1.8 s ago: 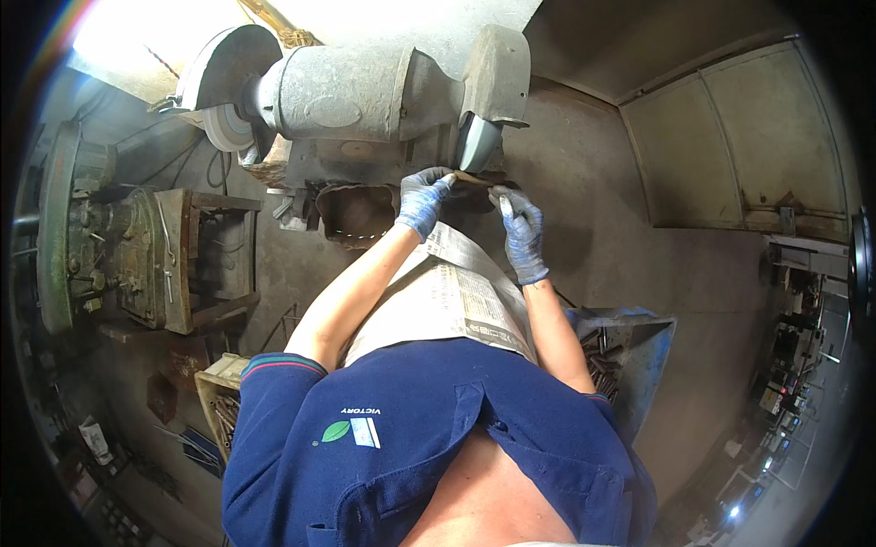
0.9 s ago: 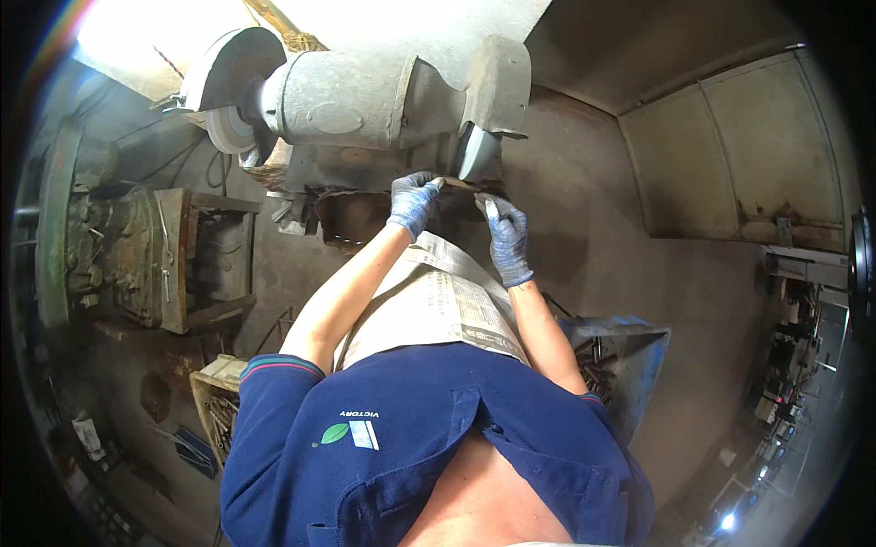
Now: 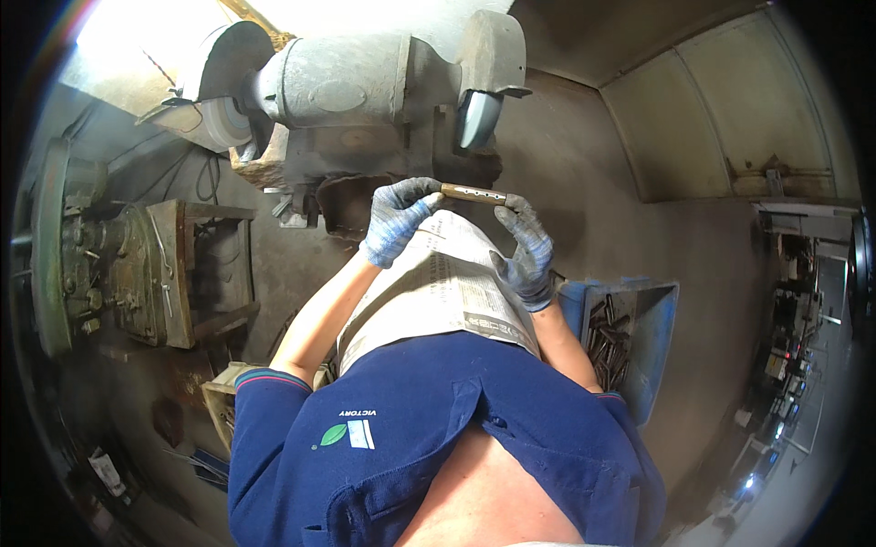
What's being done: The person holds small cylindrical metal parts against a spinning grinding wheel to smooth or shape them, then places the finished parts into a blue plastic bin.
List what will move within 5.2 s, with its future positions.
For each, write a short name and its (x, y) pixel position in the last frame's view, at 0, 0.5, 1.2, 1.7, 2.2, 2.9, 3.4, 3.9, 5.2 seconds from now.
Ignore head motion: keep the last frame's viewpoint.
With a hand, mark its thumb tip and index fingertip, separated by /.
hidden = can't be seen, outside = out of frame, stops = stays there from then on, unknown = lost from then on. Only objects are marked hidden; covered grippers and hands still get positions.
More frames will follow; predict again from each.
small metal tube with holes: (474, 194) (497, 218) (482, 158) (454, 155) (507, 195) hidden hidden hidden hidden
left hand: (438, 198)/(441, 189) (464, 217)/(470, 209) (459, 152)/(462, 154) (431, 150)/(435, 152) (471, 192)/(474, 186) (453, 210)/(452, 210) (444, 218)/(443, 219) (377, 244)/(374, 248) (285, 394)/(278, 394)
right hand: (484, 249)/(500, 210) (502, 271)/(520, 237) (500, 178)/(501, 169) (474, 175)/(474, 168) (514, 253)/(529, 214) (597, 335)/(616, 338) (518, 270)/(528, 259) (496, 253)/(495, 244) (494, 248)/(490, 246)

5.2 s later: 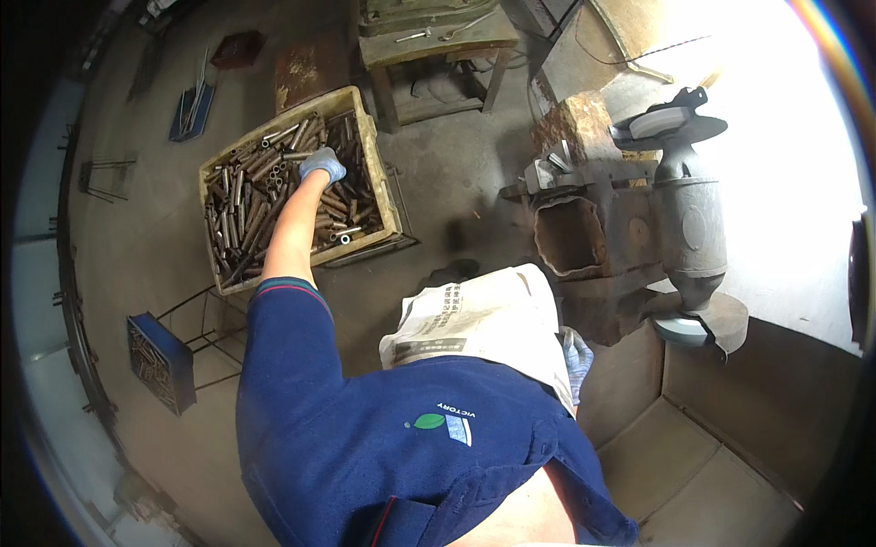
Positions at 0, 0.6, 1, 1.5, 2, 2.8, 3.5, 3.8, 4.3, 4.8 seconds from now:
small metal tube with holes: hidden (582, 245) (631, 314) (634, 335) (638, 332) (635, 318) (634, 321) (636, 302) (645, 334) (648, 345)
left hand: (335, 169)/(329, 162) (570, 222)/(572, 230) (629, 285)/(617, 301) (639, 304)/(629, 307) (634, 312)/(635, 314) (634, 302)/(634, 303) (632, 303)/(632, 304) (632, 284)/(632, 286) (636, 307)/(636, 307) (652, 321)/(643, 322)
right hand: (565, 334)/(560, 331) (583, 318)/(604, 293) (620, 339)/(637, 333) (617, 360)/(633, 357) (624, 358)/(631, 350) (627, 342)/(631, 336) (630, 344)/(631, 337) (632, 330)/(635, 322) (625, 365)/(641, 357) (621, 372)/(644, 366)

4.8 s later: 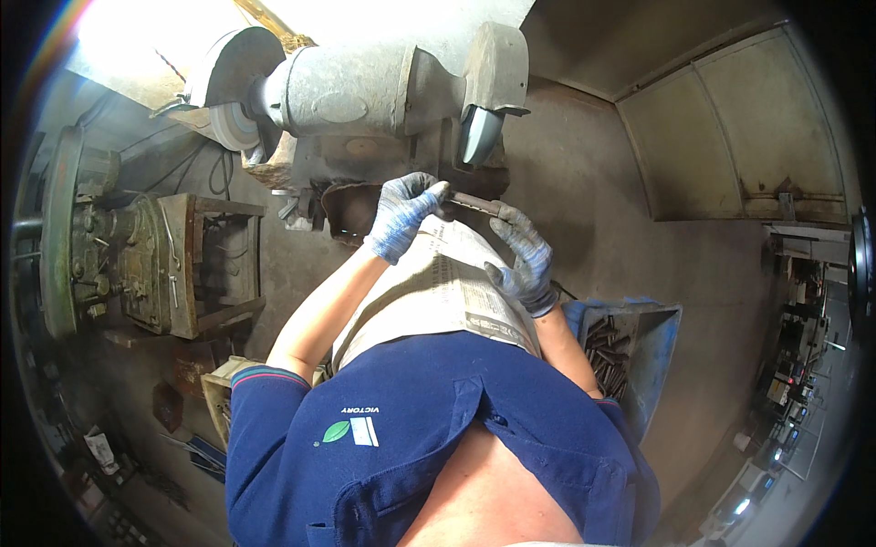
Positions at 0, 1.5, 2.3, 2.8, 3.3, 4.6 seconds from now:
small metal tube with holes: (471, 202) (479, 174) (461, 183) (523, 250) (615, 363) hidden
left hand: (445, 186)/(445, 195) (460, 167)/(464, 169) (428, 184)/(432, 178) (489, 236)/(496, 230) (419, 245)/(421, 242) (272, 420)/(264, 416)
right hand: (483, 261)/(494, 219) (502, 191)/(497, 185) (475, 225)/(480, 201) (501, 306)/(536, 272) (602, 368)/(616, 367) (476, 279)/(471, 270)

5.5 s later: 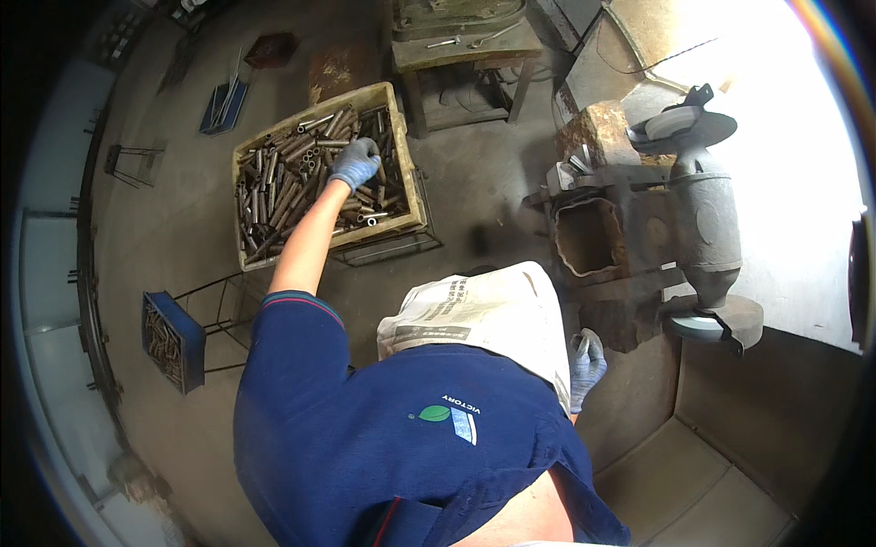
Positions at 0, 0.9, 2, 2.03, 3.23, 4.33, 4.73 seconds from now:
small metal tube with holes: (335, 144) (607, 315) (651, 327) (651, 326) (657, 332) (654, 319) (658, 304)
left hand: (375, 157)/(375, 153) (638, 319)/(642, 317) (642, 307)/(644, 306) (643, 306)/(645, 306) (654, 318)/(655, 320) (654, 305)/(653, 307) (653, 288)/(653, 290)
right hand: (584, 339)/(583, 332) (607, 338)/(619, 332) (651, 364)/(648, 347) (650, 362)/(649, 347) (652, 357)/(653, 352) (652, 348)/(649, 338) (656, 337)/(654, 324)

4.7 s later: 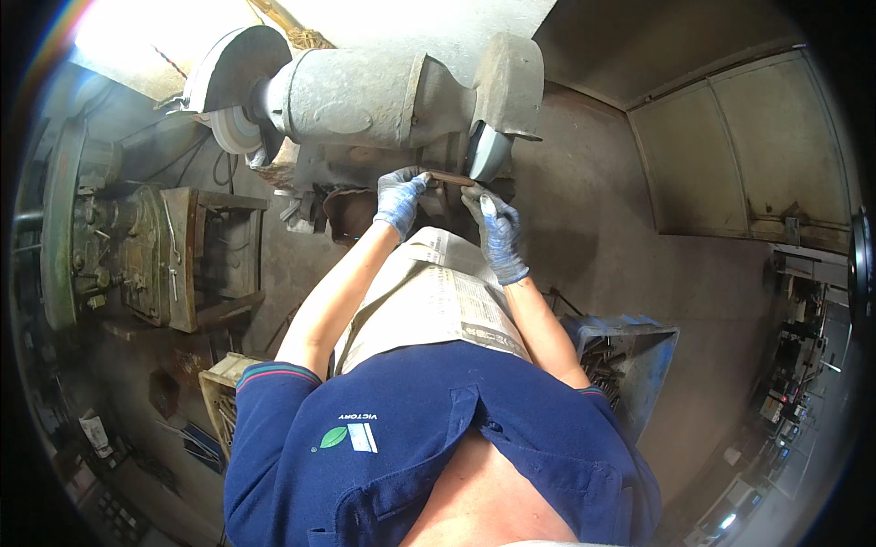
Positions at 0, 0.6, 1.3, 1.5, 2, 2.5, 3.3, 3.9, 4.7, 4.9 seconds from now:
small metal tube with holes: (450, 178) (464, 221) (472, 205) (480, 192) (463, 181) (483, 187) (469, 209) (586, 333) hidden hidden
left hand: (431, 175)/(434, 176) (425, 216)/(430, 214) (445, 202)/(448, 198) (454, 190)/(459, 189) (442, 177)/(446, 179) (461, 177)/(465, 179) (437, 214)/(440, 206) (443, 248)/(443, 239) (372, 228)/(373, 220) (355, 236)/(355, 229)
right hand: (486, 199)/(472, 191) (483, 282)/(491, 241) (490, 242)/(492, 220) (498, 223)/(499, 206) (484, 208)/(483, 194) (503, 208)/(500, 199) (485, 246)/(489, 221) (567, 357)/(585, 349) (528, 303)/(540, 297) (504, 292)/(517, 288)

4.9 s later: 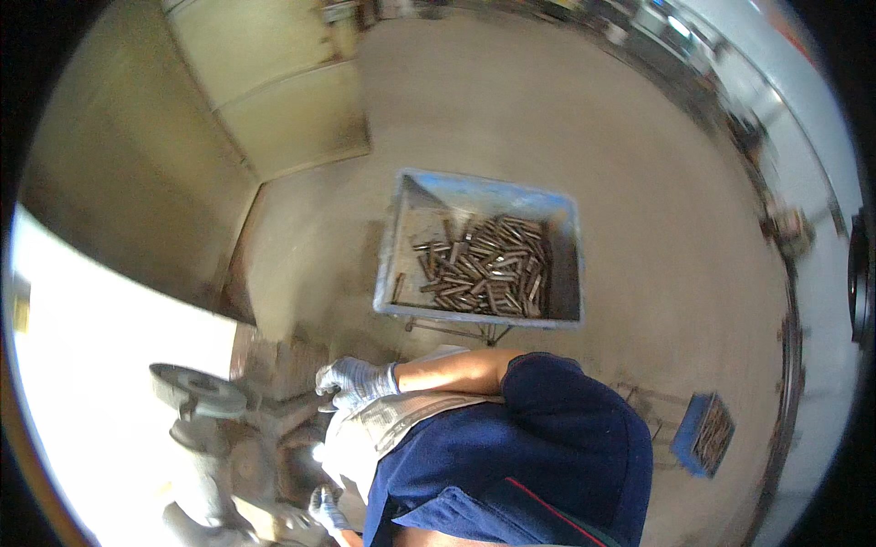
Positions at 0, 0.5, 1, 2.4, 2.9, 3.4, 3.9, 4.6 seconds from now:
small metal tube with holes: hidden hidden hidden (316, 490) (267, 435) (258, 427) (251, 401) (246, 385)
left hand: (321, 487)/(317, 486) outside outside (280, 476)/(298, 462) (281, 454)/(277, 451) (260, 443)/(261, 438) (252, 419)/(250, 415) (247, 397)/(246, 395)
right hand: (327, 405)/(326, 391) (304, 421)/(302, 425) (325, 470)/(324, 475) (311, 474)/(304, 479) (263, 403)/(263, 416) (273, 419)/(260, 418) (270, 392)/(258, 391) (258, 373)/(251, 372)

